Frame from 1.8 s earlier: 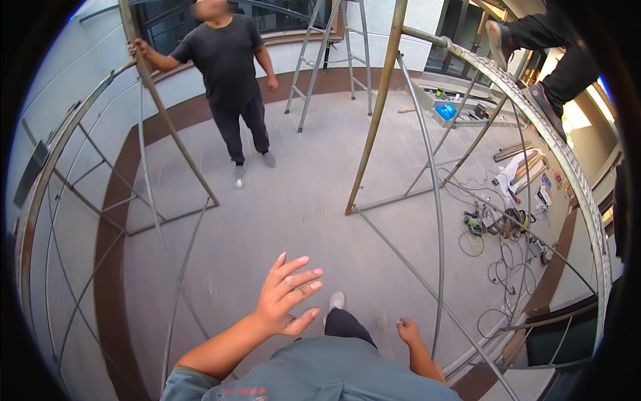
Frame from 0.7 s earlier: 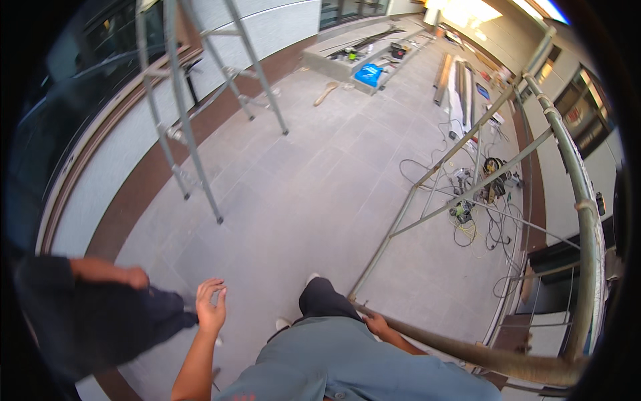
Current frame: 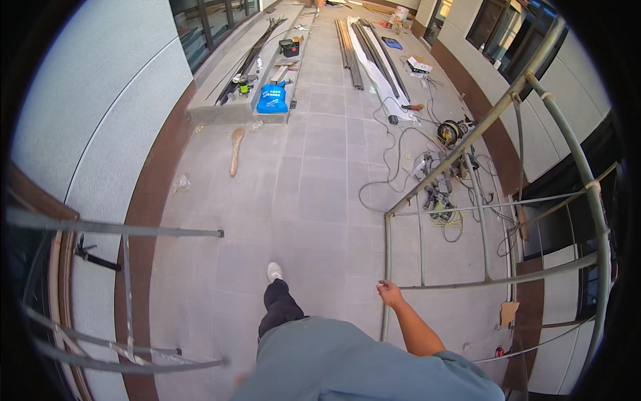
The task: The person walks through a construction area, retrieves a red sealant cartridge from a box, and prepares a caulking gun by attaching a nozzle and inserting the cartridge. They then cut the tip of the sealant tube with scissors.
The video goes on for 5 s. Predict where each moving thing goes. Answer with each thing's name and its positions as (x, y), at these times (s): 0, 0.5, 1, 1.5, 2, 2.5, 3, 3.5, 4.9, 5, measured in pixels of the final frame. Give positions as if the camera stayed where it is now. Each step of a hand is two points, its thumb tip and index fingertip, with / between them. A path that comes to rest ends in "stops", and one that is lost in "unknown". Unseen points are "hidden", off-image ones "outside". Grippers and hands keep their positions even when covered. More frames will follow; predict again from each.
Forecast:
left hand: (251, 369)/(250, 370) (193, 158)/(191, 158) (264, 158)/(263, 162) (264, 59)/(261, 61) (298, 63)/(296, 68) (288, 33)/(285, 35) (301, 33)/(300, 35) (298, 23)/(297, 25) (307, 4)/(306, 5) (308, 4)/(306, 4)
right hand: (375, 288)/(377, 284) (337, 266)/(340, 270) (386, 128)/(387, 131) (345, 112)/(345, 115) (377, 63)/(378, 65) (355, 55)/(354, 58) (358, 38)/(359, 40) (348, 25)/(349, 27) (339, 14)/(340, 15) (340, 14)/(341, 15)

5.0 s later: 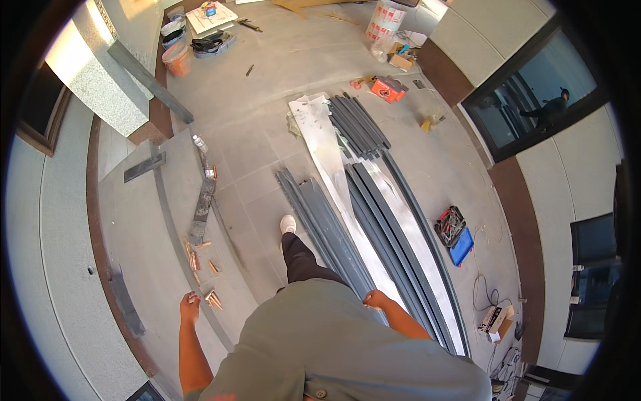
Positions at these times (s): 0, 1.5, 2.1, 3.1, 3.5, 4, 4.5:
left hand: (200, 298)/(196, 293) (222, 66)/(222, 68) (260, 17)/(258, 19) (346, 11)/(344, 13) (372, 13)/(370, 15) (377, 12)/(375, 14) (378, 10)/(375, 11)
right hand: (360, 302)/(365, 304) (327, 57)/(325, 65) (333, 49)/(332, 52) (389, 37)/(387, 39) (398, 31)/(397, 33) (398, 54)/(397, 57) (396, 62)/(400, 64)

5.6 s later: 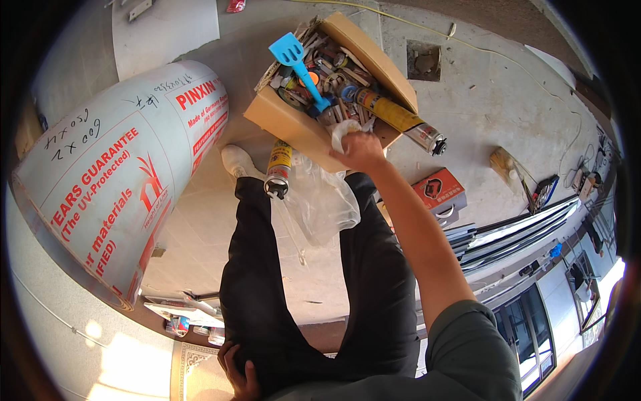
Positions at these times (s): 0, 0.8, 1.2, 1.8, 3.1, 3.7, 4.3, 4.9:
small clear plastic bag of parts: (346, 133) (346, 117) (350, 109) stops
small pale nozzle tip: hidden hidden hidden hidden hidden (358, 76) (360, 91) hidden
left hand: (252, 364)/(238, 348) (254, 366)/(240, 350) (252, 368)/(239, 351) (249, 367)/(236, 350) (250, 367)/(235, 350) (252, 368)/(237, 350) (255, 363)/(244, 346) (240, 355)/(229, 339)
right hand: (341, 146)/(349, 145) (344, 110)/(353, 98) (302, 102)/(299, 94) (311, 98)/(316, 94) (339, 81)/(336, 74) (358, 91)/(355, 81) (372, 98)/(367, 93) (374, 225)/(379, 219)

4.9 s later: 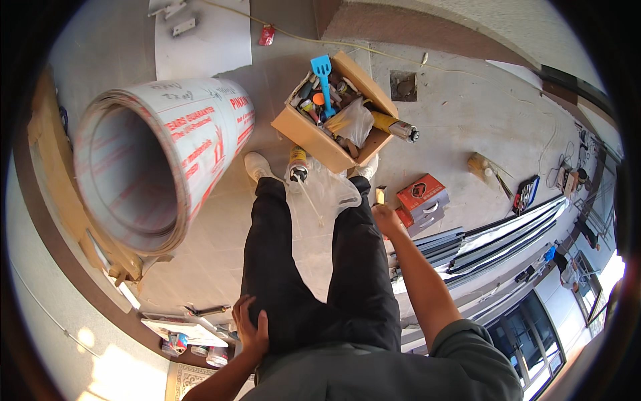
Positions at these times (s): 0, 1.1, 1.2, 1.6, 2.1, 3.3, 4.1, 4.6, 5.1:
left hand: (263, 314)/(253, 300) (249, 264)/(242, 255) (267, 253)/(259, 243) (385, 246)/(376, 230) (432, 157)/(422, 148) (561, 108)/(556, 101) (584, 136)/(581, 131) (583, 138)/(581, 133) (591, 158)/(590, 154)
right hand: (372, 210)/(375, 208) (385, 296)/(385, 295) (389, 300)/(389, 301) (373, 300)/(370, 298) (429, 256)/(423, 254) (553, 194)/(549, 194) (561, 195)/(559, 197) (566, 193)/(565, 193) (569, 192)/(568, 192)

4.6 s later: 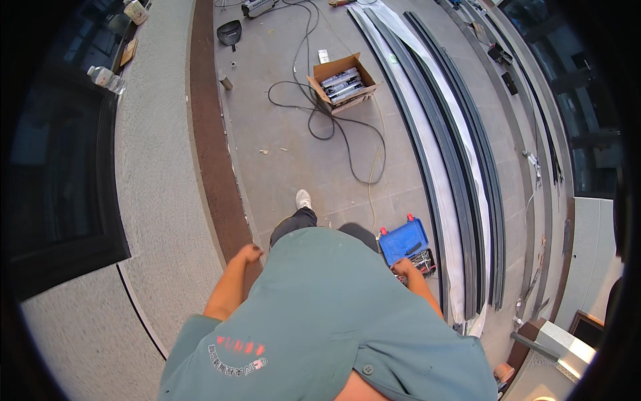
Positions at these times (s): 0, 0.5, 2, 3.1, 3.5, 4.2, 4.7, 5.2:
red plastic caulking nozzle: hidden hidden (332, 121) (329, 116) (329, 110) (344, 3) outside outside
left hand: (262, 250)/(258, 247) (258, 127)/(254, 129) (282, 91)/(280, 91) (283, 96)/(281, 96) (283, 100)/(280, 100) outside outside outside
right hand: (390, 266)/(391, 267) (384, 189)/(385, 195) (334, 120)/(338, 125) (329, 117)/(330, 118) (328, 111)/(328, 113) (344, 5)/(343, 1) outside outside

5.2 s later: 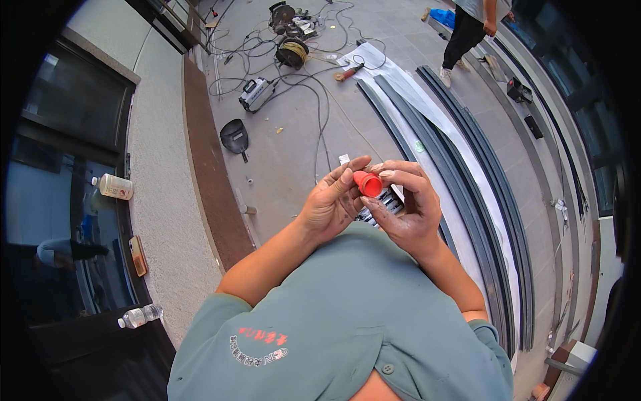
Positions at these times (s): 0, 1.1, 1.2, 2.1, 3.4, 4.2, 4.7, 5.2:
red plastic caulking nozzle: (368, 183) (385, 175) (385, 176) (366, 171) (385, 187) (382, 193) (374, 188) (374, 186)
left hand: (345, 171)/(365, 160) (359, 163)/(369, 150) (360, 165)/(369, 152) (356, 175)/(352, 164) (367, 193)/(378, 177) (368, 205)/(375, 195) (358, 193)/(363, 179) (342, 180)/(353, 172)
right hand: (366, 201)/(386, 175) (395, 193)/(409, 175) (395, 194)/(407, 175) (383, 182)/(385, 179) (384, 200)/(377, 184) (373, 202)/(373, 176) (370, 200)/(373, 176) (380, 195)/(385, 174)

